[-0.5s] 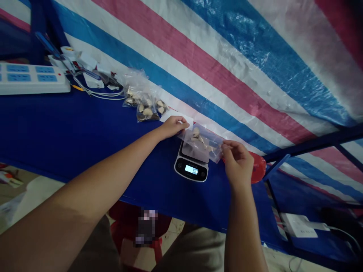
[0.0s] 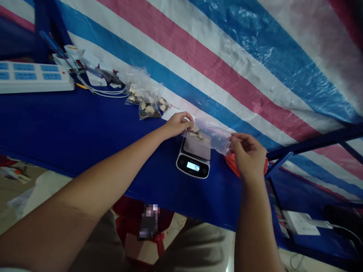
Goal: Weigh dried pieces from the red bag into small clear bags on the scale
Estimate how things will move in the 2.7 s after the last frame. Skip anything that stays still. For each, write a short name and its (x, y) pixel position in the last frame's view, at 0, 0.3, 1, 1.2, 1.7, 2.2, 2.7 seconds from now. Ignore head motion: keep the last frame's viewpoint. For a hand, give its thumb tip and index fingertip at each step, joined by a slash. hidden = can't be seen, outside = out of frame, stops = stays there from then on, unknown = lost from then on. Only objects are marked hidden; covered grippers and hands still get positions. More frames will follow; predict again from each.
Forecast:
small clear zip bag with dried pieces: (205, 136) (207, 137) (204, 144) (204, 144) (204, 144) (204, 144) (198, 124)
left hand: (193, 124)/(192, 124) (193, 120)/(191, 122) (182, 115)/(180, 123) (182, 116)/(180, 123) (180, 108)/(173, 110) (214, 142)/(221, 144) (204, 111)/(201, 111)
right hand: (231, 138)/(230, 136) (235, 140)/(233, 138) (231, 149)/(229, 160) (231, 149)/(225, 153) (223, 147)/(221, 154) (220, 148)/(224, 158) (219, 148)/(224, 158)

